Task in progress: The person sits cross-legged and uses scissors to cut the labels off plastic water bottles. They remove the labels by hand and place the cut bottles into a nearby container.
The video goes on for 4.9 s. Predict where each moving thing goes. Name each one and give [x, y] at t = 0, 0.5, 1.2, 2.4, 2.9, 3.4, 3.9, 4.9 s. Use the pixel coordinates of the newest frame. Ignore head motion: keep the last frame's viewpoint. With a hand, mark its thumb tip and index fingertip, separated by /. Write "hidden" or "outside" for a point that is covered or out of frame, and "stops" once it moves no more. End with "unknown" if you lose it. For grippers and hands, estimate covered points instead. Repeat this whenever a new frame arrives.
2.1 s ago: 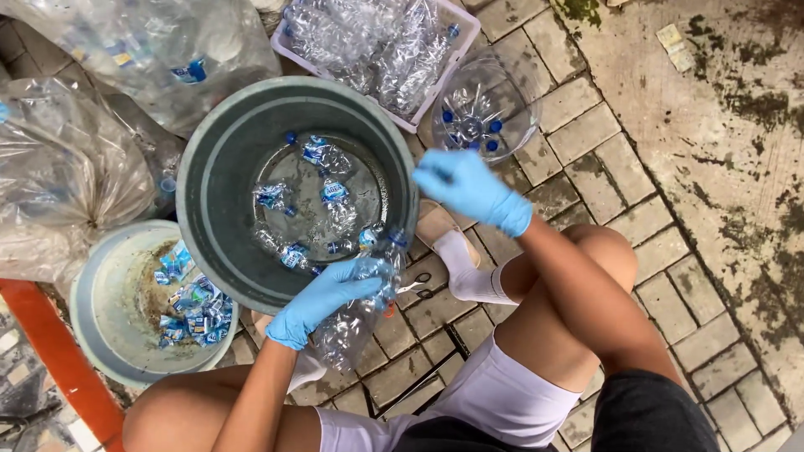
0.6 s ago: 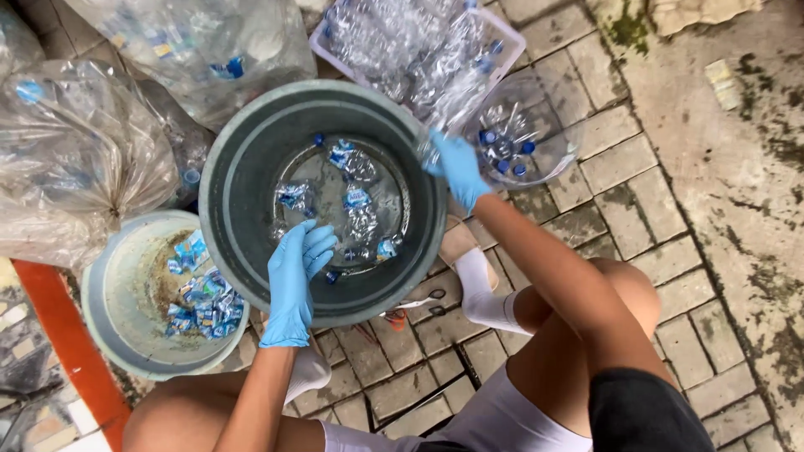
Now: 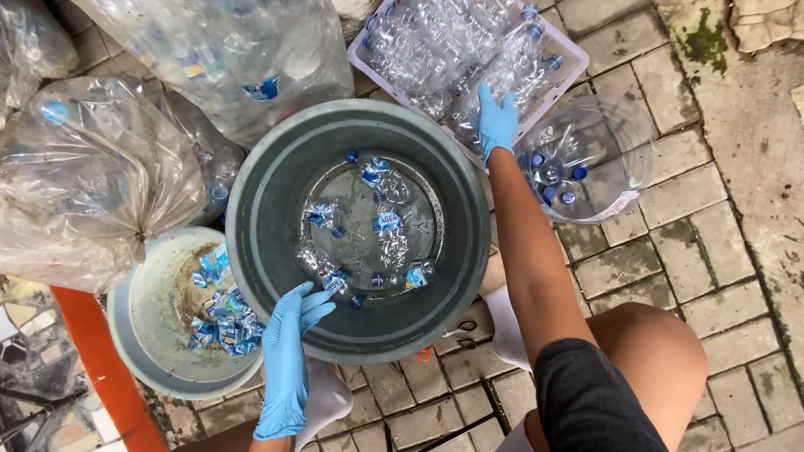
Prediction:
clear unlabeled plastic bottle: [506, 69] [489, 72] [481, 82] stops
large clear Aqua bottle: [391, 237] [391, 237] [391, 237] [374, 229] [310, 303] [268, 325] [257, 322] [151, 444]
blue Aqua label: [388, 222] [388, 222] [388, 222] [369, 214] [298, 295] [253, 321] [245, 318] [128, 440]
black-handled scissors: [457, 334] [457, 334] [457, 334] [457, 334] [457, 334] [457, 334] [445, 303] [459, 401]
left hand: [293, 299]/[313, 285] [301, 294]/[322, 279] [264, 299]/[293, 280] [262, 290]/[281, 281] [305, 279]/[311, 269] [271, 303]/[291, 272] [262, 303]/[276, 269] [179, 370]/[224, 300]
right hand: [485, 87]/[512, 95] [469, 86]/[482, 112] [448, 164]/[443, 166] [378, 237]/[382, 237] [338, 315]/[333, 308] [421, 375]/[430, 378] [461, 298]/[464, 295] [475, 404]/[471, 397]

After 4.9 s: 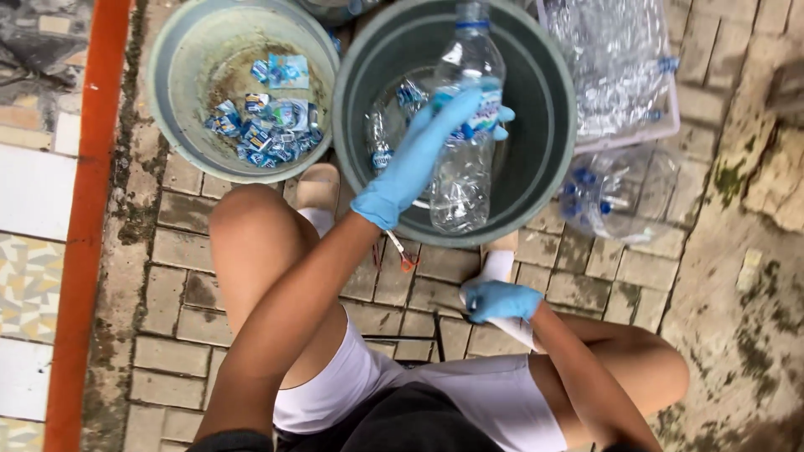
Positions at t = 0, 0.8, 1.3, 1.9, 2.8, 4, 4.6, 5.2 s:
large clear Aqua bottle: [466, 128] [669, 239] [734, 262] [693, 256] [768, 298] [801, 315] [796, 322] [768, 301]
blue Aqua label: [469, 109] [672, 218] [736, 242] [701, 236] [779, 282] outside outside [784, 286]
black-handled scissors: [462, 309] [530, 246] [527, 240] [535, 241] stops
left hand: [468, 99]/[499, 80] [497, 121]/[517, 130] [533, 124]/[516, 138] [503, 139]/[538, 149] [514, 151]/[551, 162] [517, 155]/[555, 164] [520, 159]/[553, 170] [525, 172]/[541, 154]
right hand: [476, 316]/[475, 310] [524, 284]/[521, 241] [522, 276]/[518, 238] [523, 272]/[521, 235] [515, 268]/[525, 230] [513, 268]/[526, 239] [520, 268]/[530, 239] [520, 271]/[526, 238]

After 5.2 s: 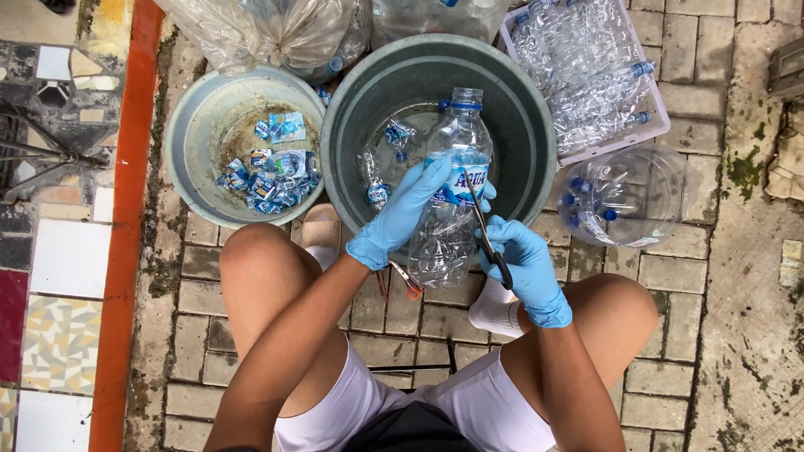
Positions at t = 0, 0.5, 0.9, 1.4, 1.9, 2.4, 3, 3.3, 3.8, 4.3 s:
large clear Aqua bottle: [451, 191] [449, 192] [450, 189] [451, 190] [456, 191] [460, 190] [366, 136] [360, 147] [355, 156] [371, 145]
blue Aqua label: [460, 178] [458, 179] [458, 177] [459, 176] [465, 178] [466, 178] [361, 111] [357, 125] [351, 133] [370, 124]
black-handled scissors: [486, 236] [484, 234] [484, 234] [483, 231] [488, 230] [497, 223] [478, 291] [476, 289] [466, 295] [450, 305]
left hand: [454, 170]/[471, 154] [447, 164]/[478, 159] [446, 159]/[479, 160] [456, 162]/[472, 150] [460, 162]/[487, 161] [452, 162]/[473, 166] [300, 97]/[383, 74] [289, 117]/[385, 90] [289, 124]/[377, 100] [317, 115]/[359, 97]
right hand: [481, 269]/[486, 237] [480, 268]/[485, 237] [481, 267]/[483, 233] [478, 262]/[485, 234] [485, 264]/[488, 231] [497, 258]/[498, 229] [482, 303]/[483, 303] [469, 296]/[469, 298] [430, 291]/[438, 296] [374, 158]/[388, 109]

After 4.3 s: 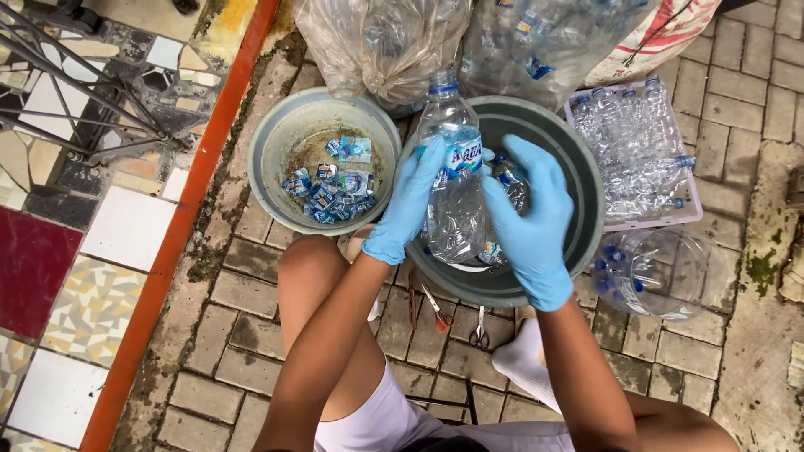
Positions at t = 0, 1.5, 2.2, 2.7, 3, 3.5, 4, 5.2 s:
large clear Aqua bottle: [451, 173] [451, 172] [460, 238] [388, 204] [280, 155] [265, 144] [323, 156] [638, 215]
blue Aqua label: [455, 156] [462, 150] [490, 140] [473, 97] [393, 131] [353, 152] [357, 160] [357, 160]
left hand: [414, 140]/[449, 133] [451, 182]/[446, 153] [474, 260]/[493, 214] [393, 215]/[421, 175] [293, 150]/[288, 138] [274, 136]/[272, 140] [337, 149]/[326, 138] [497, 190]/[487, 170]
right hand: [483, 177]/[506, 141] [500, 119]/[486, 136] [535, 75]/[528, 68] [511, 82]/[510, 77] [412, 136]/[408, 131] [353, 172]/[372, 161] [378, 163]/[365, 161] [629, 225]/[620, 228]

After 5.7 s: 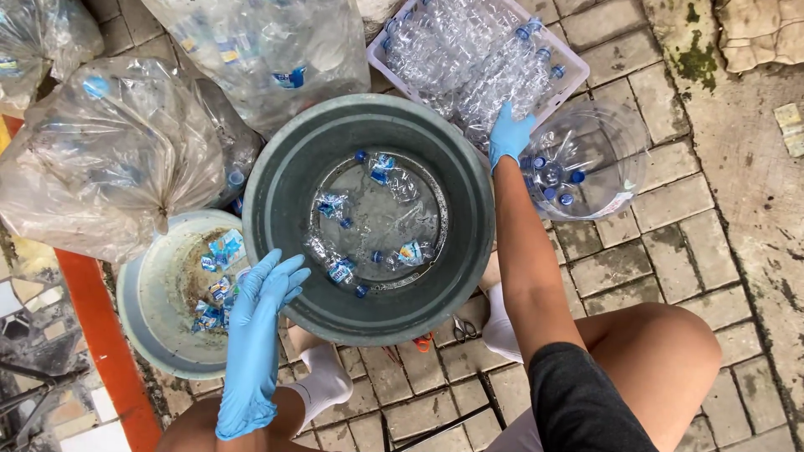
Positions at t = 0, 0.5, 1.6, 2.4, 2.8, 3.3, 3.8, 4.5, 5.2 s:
large clear Aqua bottle: [513, 94] [520, 89] [513, 92] [501, 110] stops
small crumpled bottle with colorful label: [408, 254] [408, 254] [408, 254] [412, 255] [411, 245] [333, 278] [357, 296] [345, 283] [357, 282]
left hand: [279, 281]/[280, 253] [272, 281]/[272, 252] [262, 283]/[266, 254] [250, 307]/[249, 275] [255, 296]/[261, 272] [318, 256]/[300, 233] [357, 251]/[353, 229] [362, 257]/[351, 234] [337, 245]/[338, 218]
right hand: [508, 102]/[528, 113] [507, 102]/[533, 115] [492, 110]/[516, 98] [403, 254]/[402, 218] [407, 255]/[413, 237] [359, 265]/[340, 243] [376, 310]/[372, 277] [371, 326]/[366, 275] [374, 303]/[381, 267]

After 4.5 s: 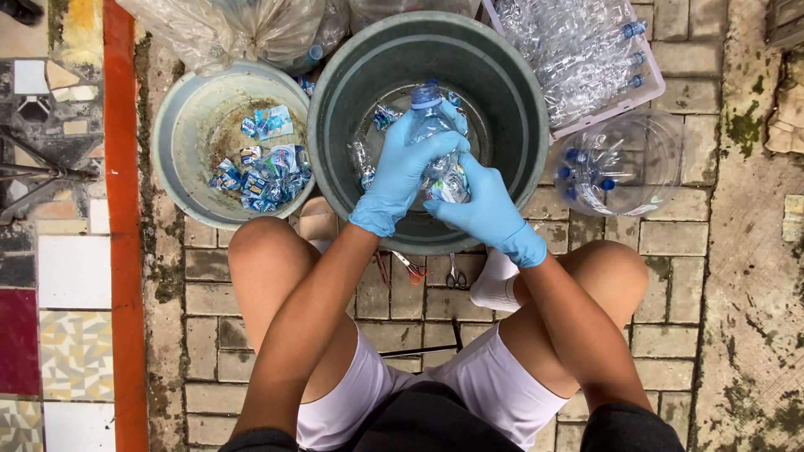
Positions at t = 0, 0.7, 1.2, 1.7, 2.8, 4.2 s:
small crumpled bottle with colorful label: [442, 153] [452, 158] [430, 139] [422, 140] [404, 123] [406, 119]
left hand: [462, 138]/[455, 116] [440, 120]/[439, 102] [447, 117]/[433, 110] [415, 111]/[416, 78] [416, 102]/[407, 76] [416, 99]/[426, 79]
right hand: [429, 213]/[439, 168] [442, 192]/[462, 162] [435, 167]/[459, 151] [461, 189]/[428, 180] [413, 174]/[430, 134] [431, 170]/[430, 131]

